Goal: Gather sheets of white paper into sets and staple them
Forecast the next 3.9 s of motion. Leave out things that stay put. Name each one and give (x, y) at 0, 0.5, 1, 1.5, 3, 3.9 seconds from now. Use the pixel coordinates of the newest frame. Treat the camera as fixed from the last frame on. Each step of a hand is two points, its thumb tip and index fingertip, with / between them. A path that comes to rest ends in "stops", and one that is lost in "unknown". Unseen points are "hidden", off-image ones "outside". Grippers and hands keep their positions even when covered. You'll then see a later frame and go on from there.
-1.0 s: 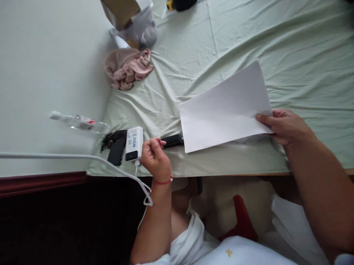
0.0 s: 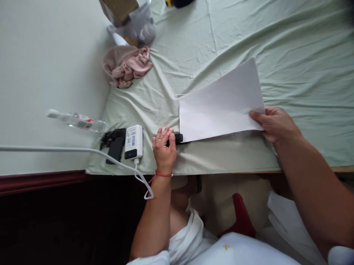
stack of white paper sheets: (222, 107) (223, 104) (244, 89) (254, 100) (272, 94) (253, 96)
right hand: (247, 114)/(249, 113) (248, 113)/(249, 112) (275, 104)/(284, 101) (286, 111)/(287, 110) (307, 105)/(311, 104) (288, 115)/(299, 101)

